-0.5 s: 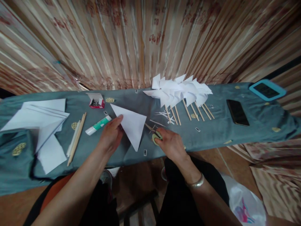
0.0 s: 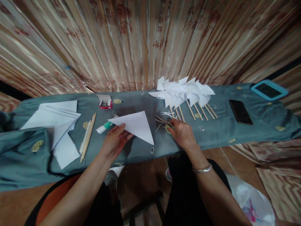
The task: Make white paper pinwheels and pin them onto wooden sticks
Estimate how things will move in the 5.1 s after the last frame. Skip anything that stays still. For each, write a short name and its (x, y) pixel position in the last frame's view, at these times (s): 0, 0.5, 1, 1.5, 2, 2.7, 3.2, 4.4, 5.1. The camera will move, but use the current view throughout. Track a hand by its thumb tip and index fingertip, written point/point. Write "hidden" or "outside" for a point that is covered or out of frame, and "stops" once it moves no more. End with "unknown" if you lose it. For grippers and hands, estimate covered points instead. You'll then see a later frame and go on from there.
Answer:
white square paper sheet: (137, 125) (134, 133) (136, 135) (135, 134) (137, 135) (138, 137) (139, 139) (136, 139) (136, 136)
left hand: (126, 125)/(127, 122) (121, 131)/(124, 129) (122, 133)/(126, 131) (118, 126)/(130, 128) (125, 129)/(127, 124) (132, 149)/(140, 147) (130, 151)/(140, 147) (132, 154)/(138, 143) (138, 158)/(141, 142)
right hand: (169, 128)/(169, 124) (166, 126)/(164, 121) (141, 133)/(143, 129) (145, 135)/(139, 135) (140, 140)/(138, 135) (146, 137)/(153, 117) (156, 147)/(142, 140) (144, 136)/(144, 138) (144, 133)/(144, 136)

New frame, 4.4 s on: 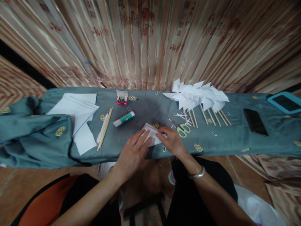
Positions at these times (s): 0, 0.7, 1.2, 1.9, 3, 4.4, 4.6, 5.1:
left hand: (146, 148)/(153, 139) (150, 154)/(154, 139) unknown
right hand: (157, 133)/(157, 135) (157, 131)/(157, 133) (157, 130)/(157, 133) (156, 130)/(157, 133) (154, 138)/(160, 124) (162, 148)/(154, 142) stops

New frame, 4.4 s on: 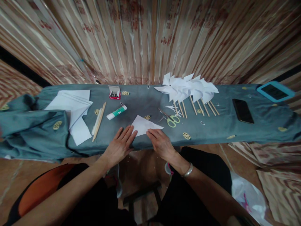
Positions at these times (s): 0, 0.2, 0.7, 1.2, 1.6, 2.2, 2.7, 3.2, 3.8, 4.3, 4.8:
white square paper sheet: (142, 126) (141, 127) (140, 128) (138, 127) (136, 130) (132, 129) (136, 106) (129, 96) (134, 97) (137, 98) (138, 98)
green-handled scissors: (170, 119) (170, 119) (170, 119) (170, 119) (170, 119) (169, 118) (167, 118) (161, 122) (163, 121) stops
left hand: (132, 145)/(137, 132) (124, 149)/(130, 136) (119, 157)/(123, 145) (144, 142)/(147, 141) (140, 143)/(144, 144) (148, 137)/(144, 139) (152, 114)/(147, 113) (146, 105)/(142, 105) (148, 106)/(145, 106) (152, 108)/(148, 107) (152, 108)/(148, 108)
right hand: (152, 138)/(144, 133) (152, 138)/(145, 133) (152, 138)/(145, 133) (155, 130)/(154, 120) (150, 136)/(147, 127) (170, 120)/(169, 114) (172, 121)/(171, 118) (163, 123)/(160, 123) (168, 125)/(156, 125) (165, 128)/(156, 126) (163, 128)/(156, 125)

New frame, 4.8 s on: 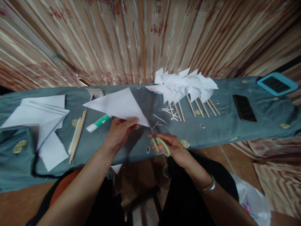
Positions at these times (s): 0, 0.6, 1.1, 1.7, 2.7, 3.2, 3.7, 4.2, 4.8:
white square paper sheet: (122, 106) (121, 106) (126, 108) (135, 106) (132, 130) (133, 139) (135, 137) (138, 133) (136, 138)
green-handled scissors: (156, 139) (155, 139) (157, 138) (168, 133) (165, 122) (164, 127) stops
left hand: (141, 119)/(137, 118) (140, 118)/(136, 117) (144, 120)/(140, 118) (152, 118)/(147, 116) (145, 141)/(144, 136) (142, 152)/(144, 148) (141, 149)/(143, 142) (128, 141)/(128, 125) (134, 163)/(132, 150)
right hand: (157, 146)/(148, 138) (154, 145)/(149, 137) (154, 143)/(150, 137) (161, 136)/(162, 130) (167, 125)/(169, 122) (151, 127)/(147, 124) (140, 134)/(137, 131) (140, 130)/(138, 130) (146, 127)/(146, 117)

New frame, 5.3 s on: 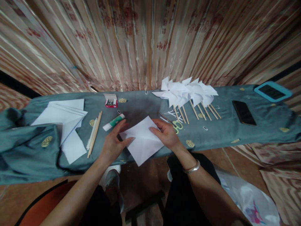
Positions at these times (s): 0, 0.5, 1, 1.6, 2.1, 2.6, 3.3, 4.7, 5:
white square paper sheet: (143, 140) (144, 143) (135, 125) (127, 104) (134, 103) (140, 102) (142, 104) stops
green-handled scissors: (174, 124) (174, 124) (171, 124) (171, 125) (171, 131) (168, 137) (166, 139) stops
left hand: (133, 137)/(125, 122) (134, 140)/(132, 142) (126, 126)/(123, 127) (117, 111)/(116, 110) (124, 108)/(122, 109) (132, 109)/(129, 110) (134, 111)/(131, 111) stops
right hand: (150, 129)/(146, 122) (158, 126)/(155, 122) (173, 127)/(172, 123) (174, 128)/(166, 125) (171, 130)/(161, 132) (165, 147)/(156, 140) (164, 148)/(156, 142) stops

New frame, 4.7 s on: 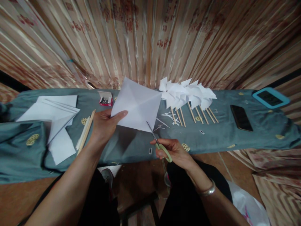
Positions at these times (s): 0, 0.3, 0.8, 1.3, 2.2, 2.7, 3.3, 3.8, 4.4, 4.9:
white square paper sheet: (137, 105) (137, 106) (139, 107) (141, 109) (143, 112) (143, 112) (145, 114) stops
left hand: (128, 111)/(126, 111) (129, 111)/(127, 111) (130, 113)/(128, 112) (132, 114)/(130, 115) (135, 116)/(132, 117) (134, 117)/(131, 118) (136, 118)/(133, 119) (137, 120)/(134, 121) stops
right hand: (155, 152)/(150, 145) (155, 151)/(151, 145) (155, 152)/(151, 145) (154, 152)/(150, 144) (155, 152)/(152, 145) (155, 151)/(153, 146) (155, 152)/(153, 146) (154, 151)/(157, 149) stops

